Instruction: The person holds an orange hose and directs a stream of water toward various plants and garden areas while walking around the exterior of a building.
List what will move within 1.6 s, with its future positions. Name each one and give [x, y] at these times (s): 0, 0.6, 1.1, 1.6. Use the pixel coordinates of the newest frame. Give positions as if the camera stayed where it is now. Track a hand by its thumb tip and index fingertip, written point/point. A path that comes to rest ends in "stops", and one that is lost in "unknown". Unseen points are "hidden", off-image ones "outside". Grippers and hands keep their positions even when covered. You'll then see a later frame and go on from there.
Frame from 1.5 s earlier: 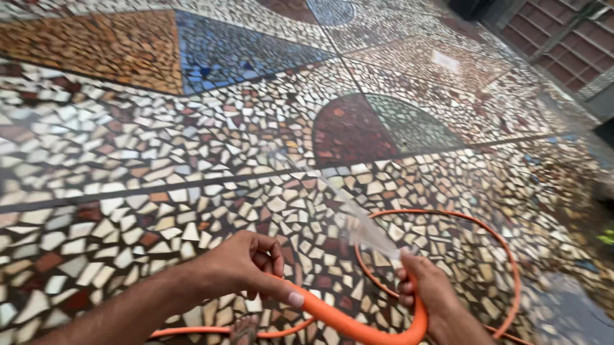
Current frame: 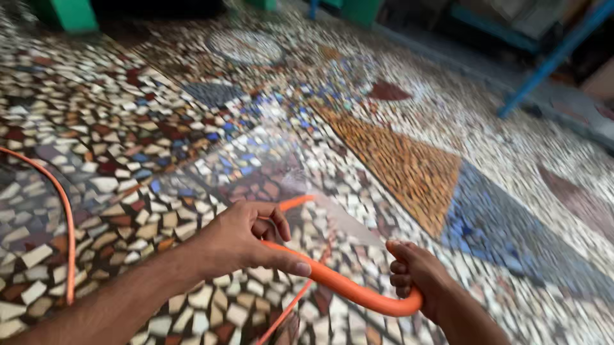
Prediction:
orange hose: [350, 290] [232, 82] [200, 38] outside
left hand: [300, 270]/[283, 245] [175, 65]/[164, 68] [145, 13]/[144, 24] outside
right hand: [391, 243]/[397, 253] [284, 21]/[286, 29] outside outside

